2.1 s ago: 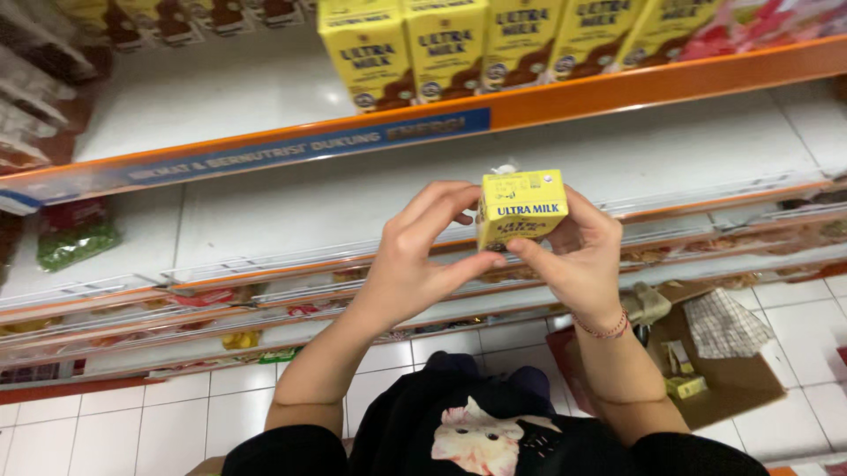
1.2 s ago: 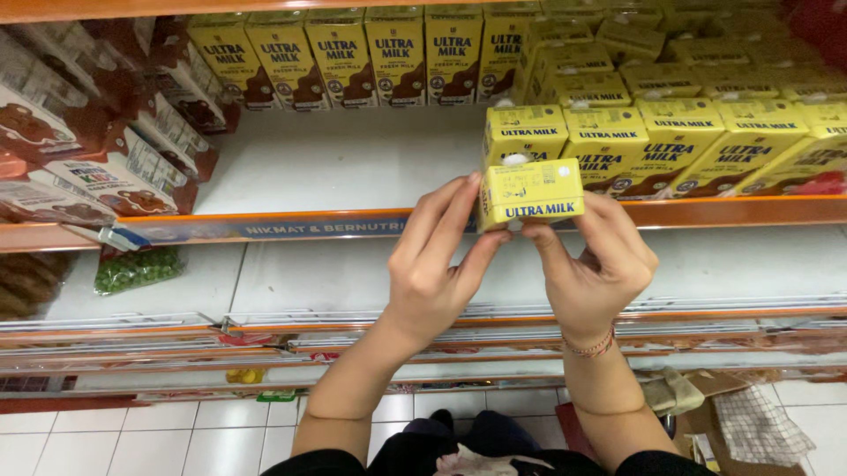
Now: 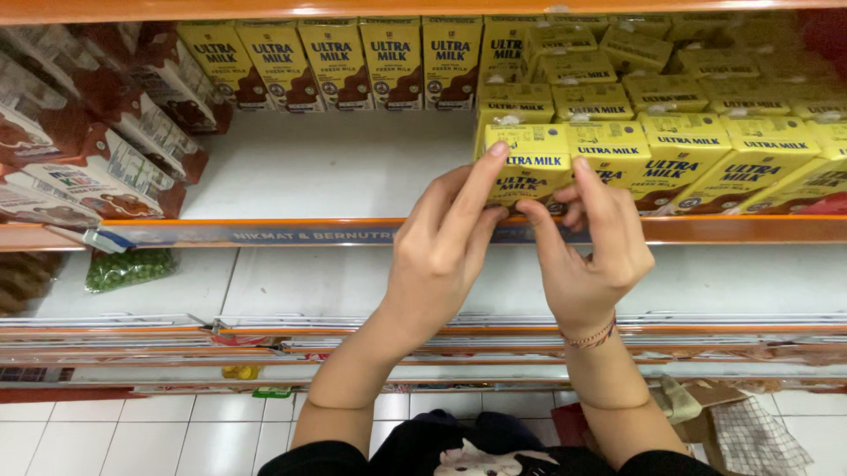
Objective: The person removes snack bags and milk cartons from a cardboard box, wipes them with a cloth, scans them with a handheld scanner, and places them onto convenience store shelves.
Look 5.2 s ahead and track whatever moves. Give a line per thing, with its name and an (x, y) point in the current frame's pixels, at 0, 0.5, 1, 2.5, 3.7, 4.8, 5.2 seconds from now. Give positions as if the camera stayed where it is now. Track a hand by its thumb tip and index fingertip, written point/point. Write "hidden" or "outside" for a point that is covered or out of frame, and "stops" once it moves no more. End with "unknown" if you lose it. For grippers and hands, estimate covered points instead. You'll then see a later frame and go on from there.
beige cloth: (675, 399) (675, 399) (675, 399) (675, 399) (675, 399) (736, 414) outside
left hand: (495, 211)/(498, 148) (490, 202)/(493, 144) (503, 243)/(488, 214) outside outside (721, 425)/(737, 409) outside
right hand: (525, 198)/(580, 160) (523, 201)/(565, 154) (536, 234)/(591, 201) outside outside outside/(763, 467) outside

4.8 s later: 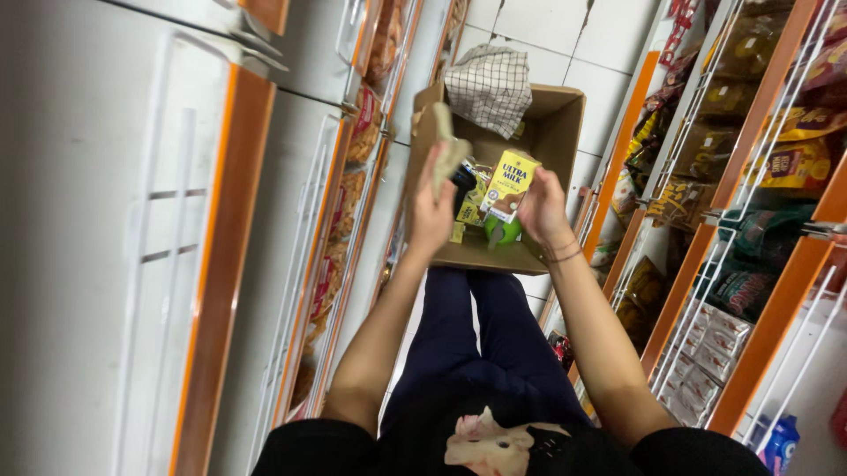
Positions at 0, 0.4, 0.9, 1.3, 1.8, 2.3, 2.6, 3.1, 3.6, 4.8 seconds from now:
yellow Ultra Milk carton: (510, 185) (543, 181) (649, 169) (650, 270) (714, 268) (804, 244) (602, 311) (609, 277) (731, 256) (715, 294)
beige cloth: (446, 148) (570, 200) (702, 325) (593, 330) (606, 388) (662, 441) (739, 457) outside outside (572, 454)
left hand: (450, 180)/(441, 146) (567, 260)/(577, 195) (633, 362)/(690, 314) (567, 379)/(561, 260) (570, 359)/(580, 286) (605, 413)/(629, 367) (504, 451)/(585, 260) (573, 437)/(600, 246) (550, 458)/(531, 264) (488, 306)/(552, 249)
right hand: (533, 165)/(506, 156) (559, 232)/(544, 166) (746, 255)/(651, 134) (659, 316)/(614, 212) (743, 292)/(695, 230) outside (711, 340)/(632, 245) (632, 343)/(588, 252) (805, 358)/(733, 184) (590, 281)/(795, 259)

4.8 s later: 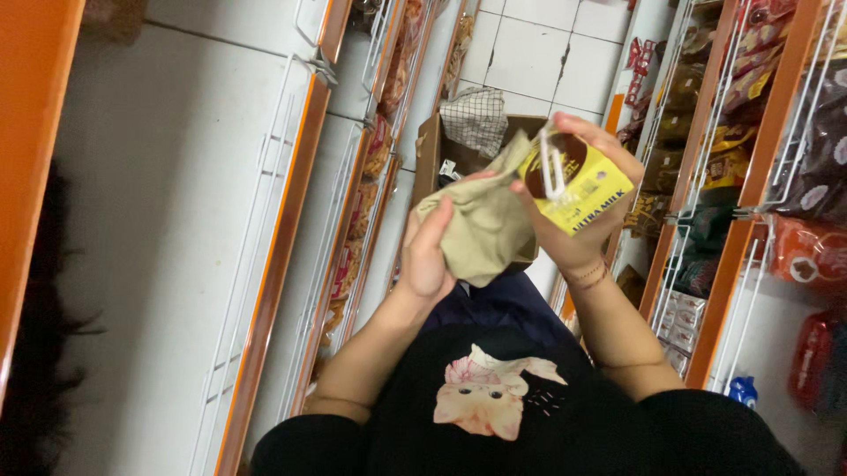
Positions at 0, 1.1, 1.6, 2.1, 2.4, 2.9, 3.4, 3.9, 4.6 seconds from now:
yellow Ultra Milk carton: (574, 181) (547, 215) (521, 213) (515, 213) (522, 214) (513, 214) (497, 203) (532, 190) hidden
beige cloth: (479, 222) (437, 186) (429, 191) (440, 190) (456, 182) (428, 204) (440, 181) (425, 197) (425, 197)
white checkered cloth: (472, 120) (472, 120) (472, 120) (472, 120) (472, 120) (472, 120) (472, 120) (480, 106) (572, 71)
left hand: (450, 195)/(489, 171) (459, 202)/(424, 171) (435, 194)/(422, 181) (441, 196)/(435, 187) (467, 200)/(463, 191) (421, 190)/(410, 185) (443, 188)/(431, 165) (475, 133)/(484, 96) (560, 179)/(556, 112)
right hand: (507, 179)/(590, 142) (517, 228)/(546, 201) (498, 228)/(521, 203) (495, 229)/(514, 206) (500, 228)/(521, 204) (493, 229)/(510, 209) (479, 216)/(492, 194) (520, 194)/(527, 179) (550, 178)/(533, 156)

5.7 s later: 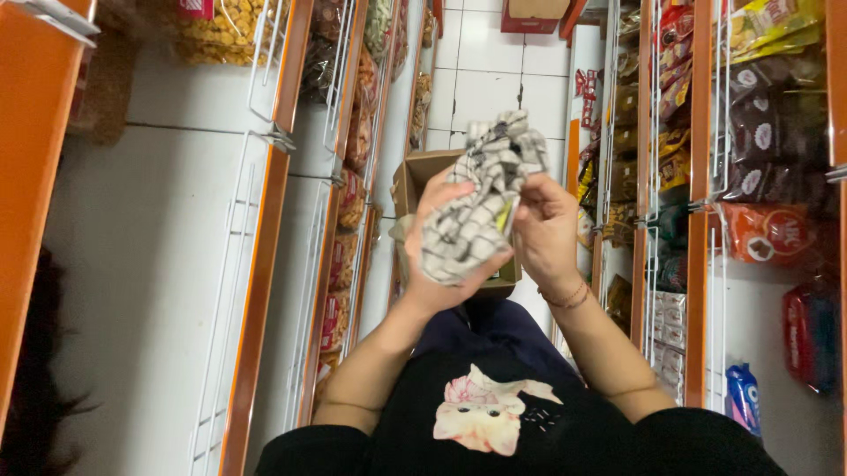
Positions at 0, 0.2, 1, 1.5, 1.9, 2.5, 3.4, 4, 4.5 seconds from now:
yellow Ultra Milk carton: (504, 216) (513, 211) (552, 192) (550, 202) (533, 206) (518, 210) (483, 209) (496, 225) (499, 237)
white checkered cloth: (479, 198) (498, 202) (492, 245) (447, 232) (499, 215) (465, 175) (459, 162) stops
left hand: (502, 248)/(460, 179) (522, 250)/(499, 192) (500, 292)/(493, 251) (439, 238)/(446, 215) (484, 236)/(470, 177) (439, 170)/(429, 167) (466, 163)/(459, 148) (462, 241)/(453, 230) (446, 248)/(423, 241)
right hand: (515, 205)/(499, 195) (493, 236)/(476, 216) (597, 201)/(542, 162) (551, 213)/(560, 170) (552, 231)/(510, 195) (521, 190)/(507, 182) (491, 195)/(486, 193) (502, 216)/(498, 213) (504, 227)/(499, 224)

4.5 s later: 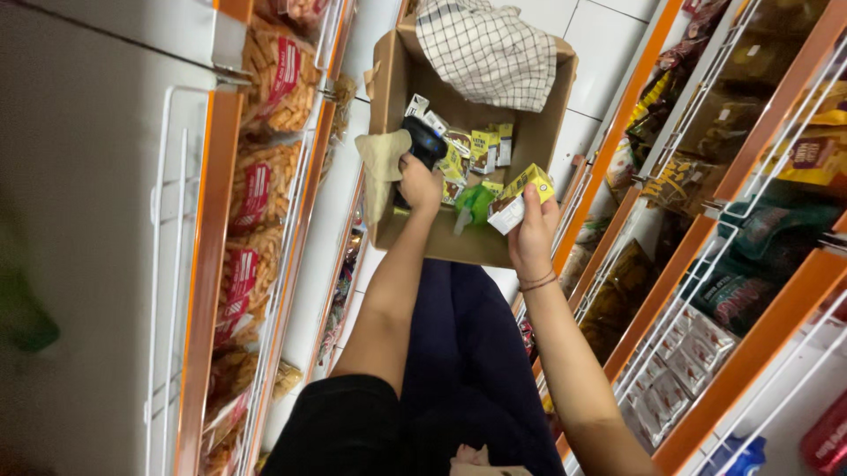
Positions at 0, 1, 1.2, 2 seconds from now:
yellow Ultra Milk carton: (520, 198) (708, 225) (722, 230) (615, 218)
black handheld barcode scanner: (421, 145) (580, 453) (582, 468) (450, 155)
left hand: (438, 171)/(408, 154) (581, 472)/(569, 407) outside/(567, 417) (447, 193)/(430, 156)
right hand: (533, 187)/(527, 176) (784, 215)/(722, 131) (817, 225)/(743, 133) (655, 220)/(622, 190)

